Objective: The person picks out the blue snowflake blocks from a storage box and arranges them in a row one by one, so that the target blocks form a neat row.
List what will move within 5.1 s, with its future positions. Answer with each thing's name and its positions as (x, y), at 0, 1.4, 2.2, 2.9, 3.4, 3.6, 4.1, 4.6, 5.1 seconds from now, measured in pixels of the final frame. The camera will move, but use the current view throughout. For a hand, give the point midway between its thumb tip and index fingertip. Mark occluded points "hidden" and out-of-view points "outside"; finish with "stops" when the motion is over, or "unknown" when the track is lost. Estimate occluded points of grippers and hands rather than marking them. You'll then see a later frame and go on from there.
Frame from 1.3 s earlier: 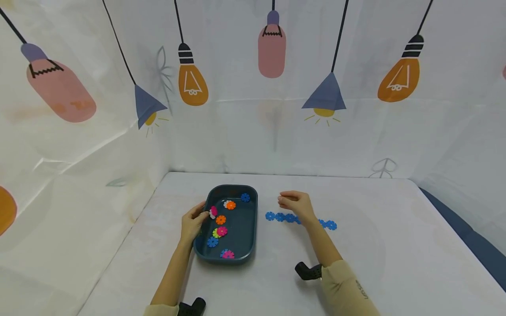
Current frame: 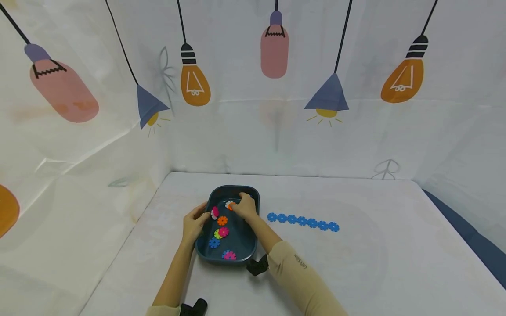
blue snowflake block: hidden hidden (236, 210) (217, 233) (214, 240) (213, 242) (209, 250) (218, 227) (229, 218)
orange snowflake block: (222, 220) (222, 220) (222, 220) (213, 239) (212, 255) hidden hidden hidden hidden
right hand: (235, 200) (243, 195) (235, 202) (216, 228) (207, 253) (206, 259) (210, 247) (220, 227) (232, 218)

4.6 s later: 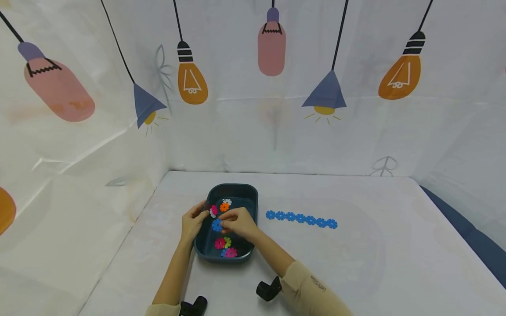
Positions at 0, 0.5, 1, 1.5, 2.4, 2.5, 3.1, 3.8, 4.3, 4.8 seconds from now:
blue snowflake block: (217, 226) (228, 217) (263, 212) (307, 207) (342, 217) (343, 218) (345, 226) stops
right hand: (219, 225) (231, 216) (268, 211) (315, 208) (349, 219) (351, 220) (354, 227) (354, 224) (326, 214) (272, 213)

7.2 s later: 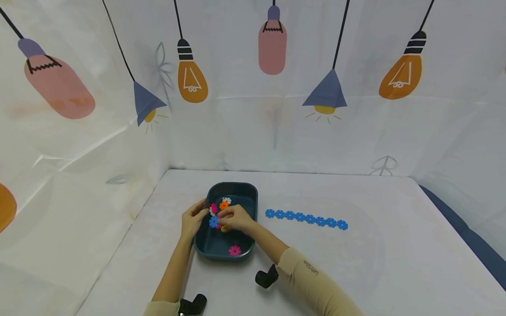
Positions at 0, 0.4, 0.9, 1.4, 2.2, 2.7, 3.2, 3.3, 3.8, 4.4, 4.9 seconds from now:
blue snowflake block: (214, 222) (214, 213) (220, 202) (217, 221) (217, 221) (217, 221) (217, 221) (217, 221) (217, 221) (217, 221) (209, 238)
pink snowflake block: (218, 226) (219, 218) (224, 210) (225, 206) (222, 211) (217, 213) (210, 215) (209, 214) (209, 210) hidden hidden
pink snowflake block: (213, 208) (213, 208) (213, 208) (213, 208) (229, 217) (226, 220) (214, 235) stops
white snowflake block: (212, 212) (212, 212) (212, 212) (212, 212) (212, 212) (212, 212) (212, 212) (212, 212) (212, 212) (212, 212) (211, 242)
right hand: (216, 223) (218, 216) (223, 207) (226, 203) (223, 210) (218, 213) (208, 224) (207, 223) (205, 220) (210, 222) (212, 235)

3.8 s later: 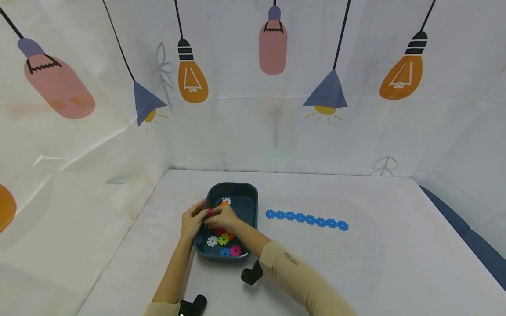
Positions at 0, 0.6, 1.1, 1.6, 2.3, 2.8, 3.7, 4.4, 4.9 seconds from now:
blue snowflake block: (217, 222) (217, 222) (210, 239) (212, 237) (216, 235) (222, 224) (260, 199) (329, 207) (354, 221)
pink snowflake block: (209, 211) hidden hidden (221, 221) stops
white snowflake block: (212, 241) (212, 241) (211, 243) (211, 237) (211, 230) (216, 220) (217, 234) stops
right hand: (206, 220) (210, 222) (212, 235) (201, 250) (211, 231) (217, 221) (266, 198) (337, 209) (361, 222)

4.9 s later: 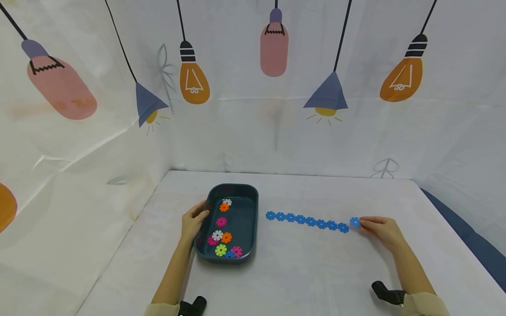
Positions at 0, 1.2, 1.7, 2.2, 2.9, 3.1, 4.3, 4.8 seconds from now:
right hand: (362, 224) (365, 229) (346, 213) (287, 207) (224, 221) (222, 224) (206, 242) (222, 213)

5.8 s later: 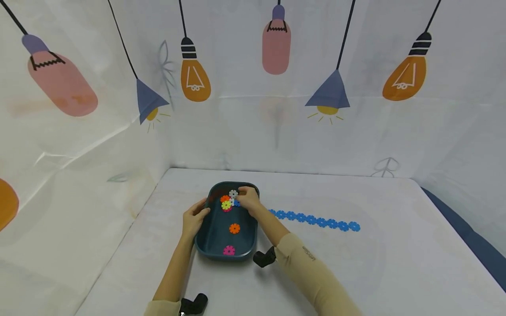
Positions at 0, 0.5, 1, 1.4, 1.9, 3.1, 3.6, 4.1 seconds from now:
blue snowflake block: (236, 203) (226, 208) (212, 231) (206, 239) hidden (233, 208) (258, 202) (295, 196)
lime green snowflake block: (226, 205) (219, 208) (211, 222) (208, 228) (203, 234) (222, 219) stops
white snowflake block: (232, 202) hidden hidden hidden (209, 228) (215, 229) stops
right hand: (236, 194) (226, 208) (213, 226) (206, 233) (204, 234) (233, 205) (258, 199) (300, 196)

